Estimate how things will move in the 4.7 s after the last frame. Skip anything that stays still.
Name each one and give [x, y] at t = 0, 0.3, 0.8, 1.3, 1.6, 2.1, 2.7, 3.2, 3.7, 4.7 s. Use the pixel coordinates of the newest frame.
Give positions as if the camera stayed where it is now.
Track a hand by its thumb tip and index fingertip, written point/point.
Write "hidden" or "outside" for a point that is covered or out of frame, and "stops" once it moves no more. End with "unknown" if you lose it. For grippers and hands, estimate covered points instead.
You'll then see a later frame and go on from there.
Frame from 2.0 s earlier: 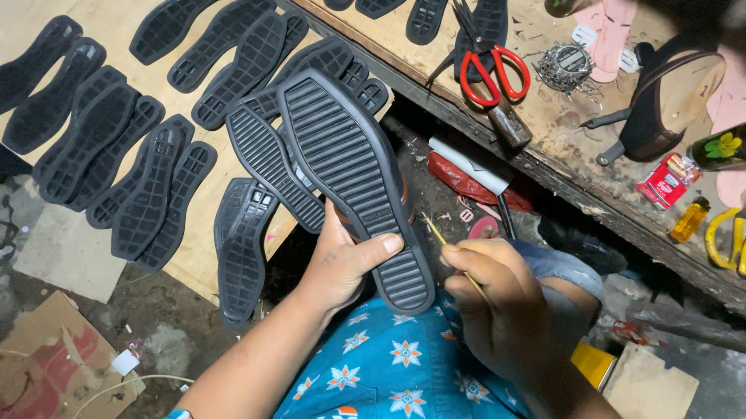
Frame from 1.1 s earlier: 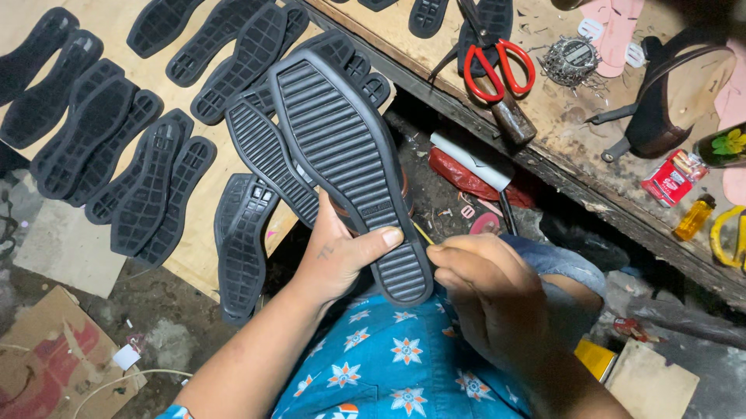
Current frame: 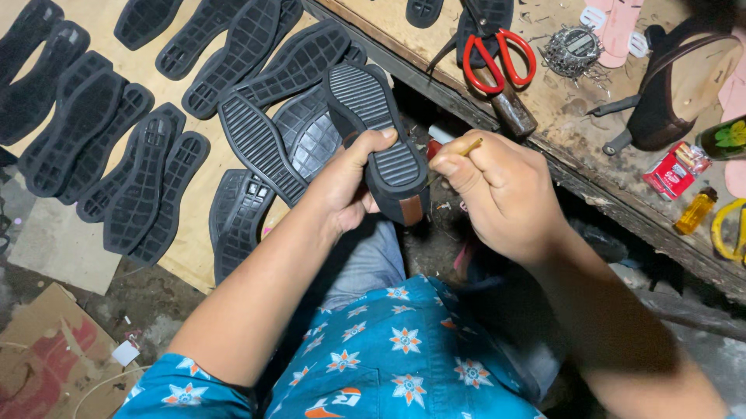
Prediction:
black ribbed rubber sole: [375, 122] [374, 122] [380, 121] [381, 118] [377, 117] [368, 113] [380, 142] [384, 143] [393, 147] [355, 181]
black sandal with pink underside: [373, 163] [372, 162] [360, 135] [353, 131] [349, 130] [342, 129] [356, 153] [365, 167] [370, 172] hidden
thin yellow pen refill: [455, 158] [455, 162] [451, 170] [445, 177] [441, 181] [417, 177] [441, 174] [412, 192] [407, 183] [392, 194]
left hand: [390, 131]/[406, 142] [388, 128]/[405, 140] [396, 127]/[408, 135] [399, 125]/[366, 131] [399, 129]/[363, 130] [404, 140]/[356, 128] [405, 169]/[362, 146] [410, 191]/[355, 148] [413, 196]/[361, 150] [369, 221]/[366, 169]
right hand: [446, 158]/[442, 162] [446, 159]/[443, 162] [438, 172]/[438, 171] [431, 184]/[432, 180] [427, 190]/[428, 184] [407, 185]/[408, 180] [429, 180]/[424, 170] [407, 199]/[403, 189] [401, 191]/[397, 178] [399, 226]/[395, 207]

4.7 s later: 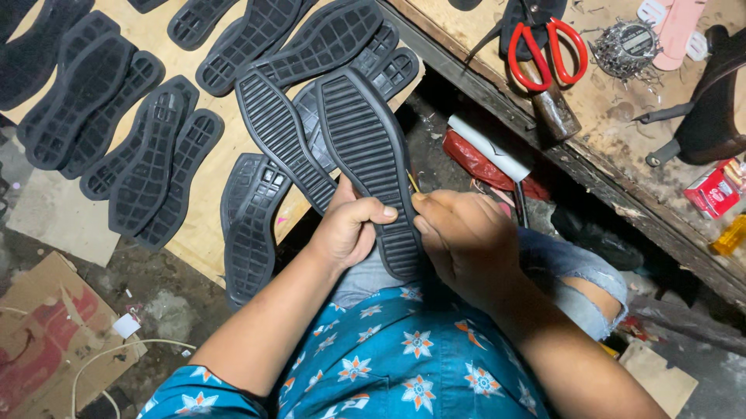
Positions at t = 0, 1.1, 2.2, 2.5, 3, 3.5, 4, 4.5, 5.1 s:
black ribbed rubber sole: [373, 169] [402, 184] [410, 221] [417, 214] [418, 211] [398, 226] [361, 229] [346, 236] [327, 235]
black sandal with pink underside: hidden [372, 184] [405, 162] [411, 167] [413, 172] [383, 173] [344, 183] [341, 193] [345, 209]
thin yellow pen refill: [416, 189] [448, 177] [464, 197] [454, 186] [431, 193] [438, 190] [379, 207] [380, 227] [377, 246]
left hand: [386, 213]/[386, 157] [401, 243]/[388, 154] [436, 208]/[427, 171] [443, 214]/[434, 174] [441, 221]/[432, 179] [416, 216]/[406, 175] [371, 220]/[362, 185] [340, 214]/[328, 184] [297, 202]/[300, 182]
right hand: [421, 223]/[418, 202] [418, 190]/[417, 146] [477, 204]/[469, 181] [487, 218]/[481, 202] [458, 217]/[453, 205] [461, 225]/[456, 208] [399, 252]/[393, 228] [392, 269]/[388, 245] [384, 286]/[379, 260]

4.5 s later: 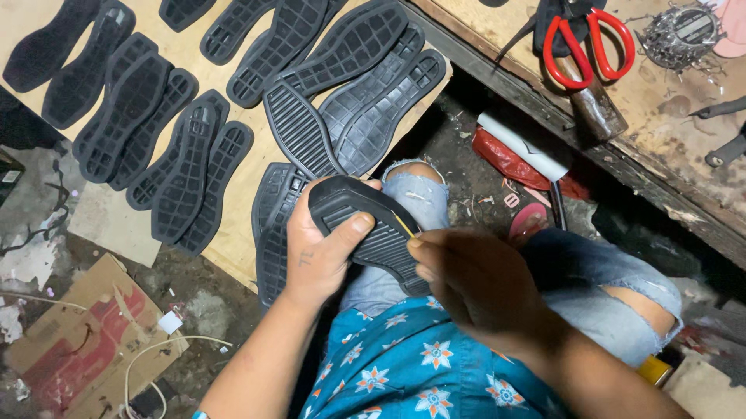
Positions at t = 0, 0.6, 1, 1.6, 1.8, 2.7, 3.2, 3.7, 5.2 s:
black ribbed rubber sole: [373, 239] [354, 237] [347, 233] [388, 159] [389, 159] [400, 162] [405, 159] [411, 168] [446, 165]
black sandal with pink underside: [367, 196] [372, 211] [370, 211] [387, 205] [386, 207] [400, 211] [396, 208] [402, 213] [418, 166]
thin yellow pen refill: [407, 229] [405, 248] [407, 252] [417, 209] [406, 207] [429, 203] [415, 199] [423, 209] [465, 184]
left hand: [367, 216]/[355, 187] [325, 205]/[327, 185] [301, 190]/[310, 176] [363, 112]/[363, 111] [368, 113]/[367, 112] [378, 117]/[368, 113] [386, 124]/[377, 126] [395, 128]/[384, 127] [458, 184]/[425, 126]
right hand: [419, 273]/[416, 249] [412, 289]/[406, 262] [416, 286]/[412, 263] [420, 221]/[410, 206] [408, 217]/[398, 200] [431, 210]/[422, 199] [416, 209]/[407, 190] [437, 219]/[429, 208] [466, 190]/[462, 177]

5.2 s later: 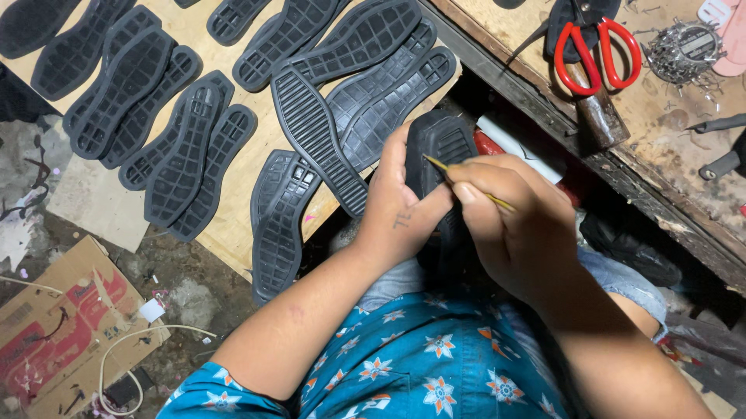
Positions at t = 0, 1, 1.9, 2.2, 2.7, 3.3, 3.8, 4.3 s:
black ribbed rubber sole: [450, 163] [465, 170] [475, 175] [459, 196] [439, 160] [387, 181] [409, 203] [409, 203]
black sandal with pink underside: [420, 163] [434, 170] [441, 181] [421, 178] [394, 185] [344, 207] [438, 69] hidden
thin yellow pen refill: [469, 183] [481, 205] [497, 191] [527, 191] [478, 226] [427, 208] [621, 103] hidden
left hand: [458, 183]/[429, 123] [468, 178]/[458, 132] [477, 187]/[469, 141] [454, 186]/[437, 137] [404, 181]/[375, 132] [303, 159]/[327, 143] [387, 111]/[397, 76] [474, 263]/[469, 244]
right hand: [468, 188]/[466, 175] [476, 202]/[476, 188] [493, 187]/[496, 181] [534, 192]/[525, 189] [445, 232]/[447, 201] [411, 213]/[415, 190] [525, 125]/[575, 57] outside

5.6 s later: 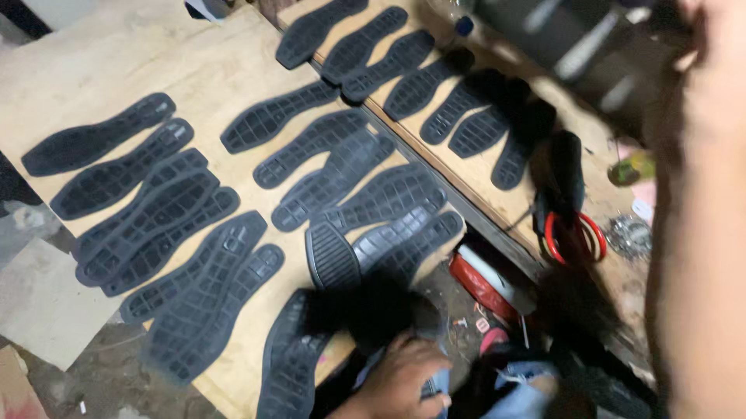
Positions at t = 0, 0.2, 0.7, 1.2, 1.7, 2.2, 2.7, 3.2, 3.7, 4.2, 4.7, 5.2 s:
black ribbed rubber sole: [390, 314] [385, 291] [377, 286] [371, 252] [368, 240] [371, 262] stops
thin yellow pen refill: hidden [545, 277] [412, 331] [393, 310] [348, 300] [380, 332] [419, 372] [424, 378] [429, 364] [435, 356] [433, 357] [443, 372]
black ribbed rubber sole: [335, 265] [335, 265] [335, 265] [335, 265] [335, 265] [372, 283] [364, 343] [370, 360] [353, 326] [360, 320] [361, 327] [363, 336]
black sandal with pink underside: hidden [487, 160] [295, 345] [309, 370] [323, 360] [323, 324] [340, 326] [345, 333] [346, 332] [349, 327] [347, 332] [340, 336]
left hand: [444, 404]/[448, 365] [432, 362]/[411, 282] [253, 313]/[259, 291] [288, 351]/[295, 321] [304, 338]/[307, 311] [296, 291]/[299, 267] [299, 269]/[336, 255] [360, 307]/[352, 272] [313, 254]/[317, 245] [319, 256]/[320, 247] [319, 263]/[318, 251] [388, 346]/[341, 299]
right hand: outside [566, 235]/[539, 211] [385, 351]/[411, 299] [382, 315]/[398, 281] [342, 316]/[358, 258] [378, 308]/[362, 266] [389, 380]/[400, 320] [393, 391]/[406, 331] [393, 382]/[411, 318] [403, 368]/[418, 317] [396, 376]/[414, 328] [393, 387]/[411, 337]

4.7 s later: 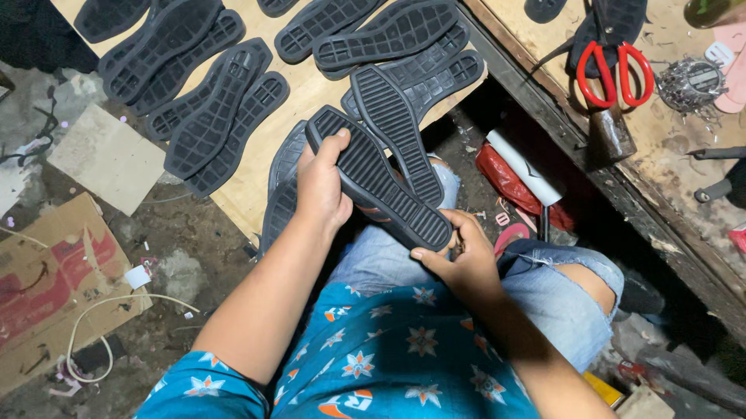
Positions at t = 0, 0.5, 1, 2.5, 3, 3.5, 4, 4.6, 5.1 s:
thin yellow pen refill: [456, 242] [463, 250] [472, 260] [449, 258] [453, 212] [440, 208] [441, 208] [432, 217] [407, 192]
black ribbed rubber sole: [378, 180] [376, 185] [372, 159] [382, 173] [360, 131] [341, 118] [343, 121] [344, 121] [357, 119]
black sandal with pink underside: [371, 209] [363, 211] [395, 162] [418, 197] [391, 142] [333, 145] [327, 144] [322, 138] [333, 135]
left hand: [343, 136]/[344, 125] [409, 221]/[365, 174] [386, 180]/[381, 149] [401, 241]/[398, 168] [379, 178]/[366, 120] [365, 147]/[346, 106] [367, 143]/[345, 109] [377, 143]/[339, 111] [398, 155]/[354, 121]
right hand: [417, 255]/[439, 214] [412, 265]/[436, 222] [422, 268]/[448, 213] [444, 269]/[441, 255] [438, 220]/[435, 211] [432, 214]/[429, 208] [431, 212]/[429, 207] [413, 223]/[417, 212] [397, 200]/[396, 191]

